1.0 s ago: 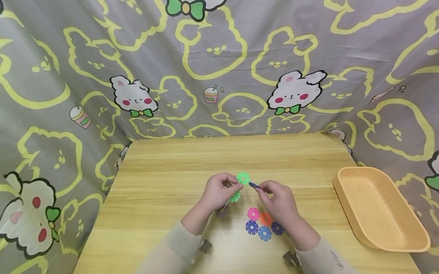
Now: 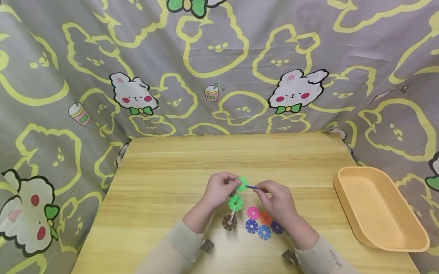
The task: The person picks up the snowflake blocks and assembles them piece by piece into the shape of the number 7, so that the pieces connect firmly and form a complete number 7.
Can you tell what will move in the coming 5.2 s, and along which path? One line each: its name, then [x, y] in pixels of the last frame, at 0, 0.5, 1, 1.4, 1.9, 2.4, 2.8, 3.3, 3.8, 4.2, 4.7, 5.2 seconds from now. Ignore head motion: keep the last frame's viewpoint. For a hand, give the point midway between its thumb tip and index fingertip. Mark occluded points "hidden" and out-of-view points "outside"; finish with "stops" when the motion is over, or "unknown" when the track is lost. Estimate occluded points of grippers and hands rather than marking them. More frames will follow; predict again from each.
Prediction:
green and brown snowflake block assembly: [235, 202] [237, 205] [236, 206] [231, 200] [231, 198] [229, 197] [228, 196] [229, 198] stops
dark blue snowflake block: [251, 187] [252, 187] [249, 190] [243, 182] [242, 179] [240, 178] [239, 178] [242, 180] stops
white snowflake block: hidden hidden hidden hidden hidden [269, 206] [270, 205] [272, 205] [256, 182] [252, 184] stops
left hand: [241, 183] [242, 185] [240, 185] [232, 180] [231, 177] [230, 175] [229, 175] [231, 176] [231, 178] [231, 178] [232, 177] [236, 176]
right hand: [255, 190] [256, 190] [254, 193] [264, 199] [268, 207] [268, 206] [272, 204] [271, 207] [259, 185] [254, 186] stops

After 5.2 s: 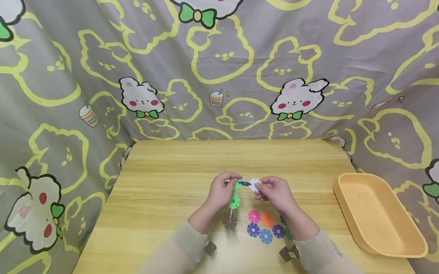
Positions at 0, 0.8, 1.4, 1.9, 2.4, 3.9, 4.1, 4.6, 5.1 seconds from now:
dark blue snowflake block: [245, 183] [246, 183] [247, 183] [241, 177] [238, 176] stops
white snowflake block: [254, 185] [254, 184] [253, 185] [249, 178] [246, 178] [245, 178] [245, 178] [244, 178] [247, 181]
pink snowflake block: [254, 216] [254, 216] [254, 216] [254, 216] [254, 216] [258, 216] [258, 207] [260, 181] [259, 182]
left hand: [239, 179] [246, 183] [247, 184] [242, 178] [239, 177] [240, 178] [240, 178] [240, 179] [242, 181]
right hand: [257, 186] [257, 186] [255, 187] [258, 184] [254, 209] [258, 217] [259, 207] [263, 183] [261, 184]

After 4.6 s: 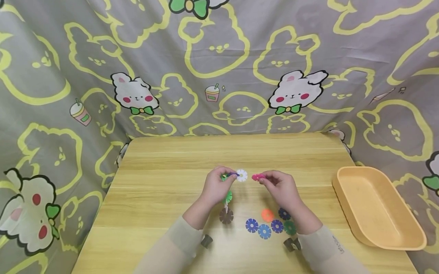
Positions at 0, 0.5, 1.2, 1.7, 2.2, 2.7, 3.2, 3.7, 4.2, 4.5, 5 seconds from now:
green and brown snowflake block assembly: [228, 197] [229, 199] [229, 201] [231, 203] [228, 201] [226, 208] [216, 203] [216, 203] [216, 204] stops
dark blue snowflake block: [234, 174] [236, 176] [238, 179] [238, 182] [237, 178] hidden hidden hidden hidden hidden hidden
white snowflake block: [241, 175] [244, 178] [245, 181] [247, 184] [245, 181] hidden hidden hidden hidden hidden hidden
pink snowflake block: [258, 177] [257, 179] [257, 181] [255, 183] [253, 181] [251, 183] [238, 176] [238, 177] [239, 178] [240, 179] [243, 181]
orange snowflake block: [268, 215] [268, 215] [268, 215] [268, 215] [268, 215] [268, 215] [268, 215] [265, 213] [268, 209] [269, 207] [262, 191]
left hand: [237, 176] [239, 178] [241, 182] [242, 184] [242, 180] [249, 186] [237, 179] [237, 179] [237, 181] stops
right hand: [261, 180] [258, 181] [256, 184] [256, 186] [255, 184] [253, 186] [262, 205] [264, 213] [267, 213] [267, 211] [260, 187]

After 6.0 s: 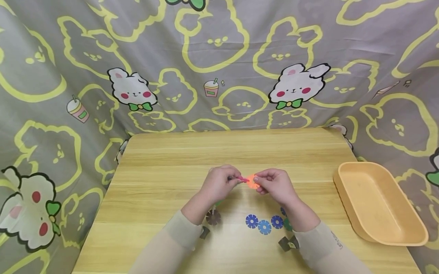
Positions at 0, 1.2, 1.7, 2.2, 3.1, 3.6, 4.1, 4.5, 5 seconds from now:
royal blue snowflake block: [252, 221] [252, 221] [252, 221] [252, 221] [255, 216] [260, 195] [260, 179] stops
right hand: [256, 179] [283, 172] [283, 196] [251, 220] [252, 218] [262, 195] [263, 181] stops

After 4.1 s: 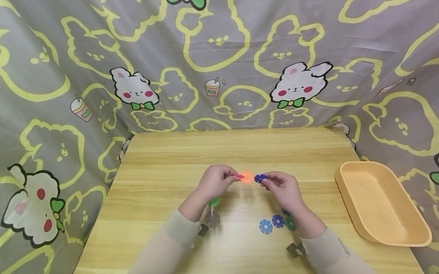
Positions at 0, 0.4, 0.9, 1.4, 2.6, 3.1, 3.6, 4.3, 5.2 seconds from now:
orange snowflake block: [247, 177] [247, 177] [248, 177] [247, 178] [247, 178] [240, 171] [239, 171] [237, 172] [241, 176]
royal blue snowflake block: [261, 178] [260, 177] [259, 175] [257, 177] [256, 176] [249, 169] [247, 169] [246, 169] [250, 175]
light blue snowflake block: [266, 227] [266, 227] [266, 227] [266, 227] [266, 227] [266, 227] [266, 227] [266, 222] [267, 186]
right hand: [264, 180] [263, 179] [262, 177] [260, 179] [259, 179] [261, 195] [261, 224] [262, 224] [266, 180]

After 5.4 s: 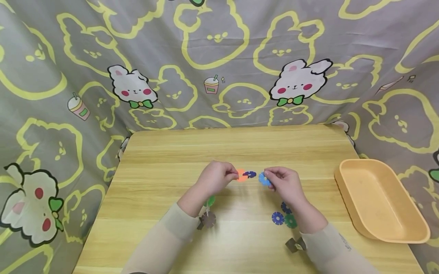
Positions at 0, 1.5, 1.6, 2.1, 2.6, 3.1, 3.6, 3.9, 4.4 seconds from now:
green and brown snowflake block assembly: [210, 201] [210, 212] [210, 213] [212, 167] [208, 178] [199, 179] [197, 181] stops
dark blue snowflake block: hidden hidden hidden hidden [216, 163] [206, 166] [204, 167] stops
orange snowflake block: [241, 176] [245, 176] [245, 175] [249, 171] hidden hidden hidden hidden hidden
royal blue snowflake block: [250, 174] [252, 175] [253, 175] [257, 171] [254, 169] [245, 166] [242, 168] stops
light blue snowflake block: [265, 179] [262, 175] [261, 175] [265, 173] [262, 172] [252, 167] [249, 169] stops
left hand: [239, 178] [243, 177] [243, 177] [252, 176] [256, 170] [246, 168] [243, 170] stops
right hand: [266, 173] [262, 169] [262, 169] [268, 167] [264, 167] [275, 184] [285, 202] stops

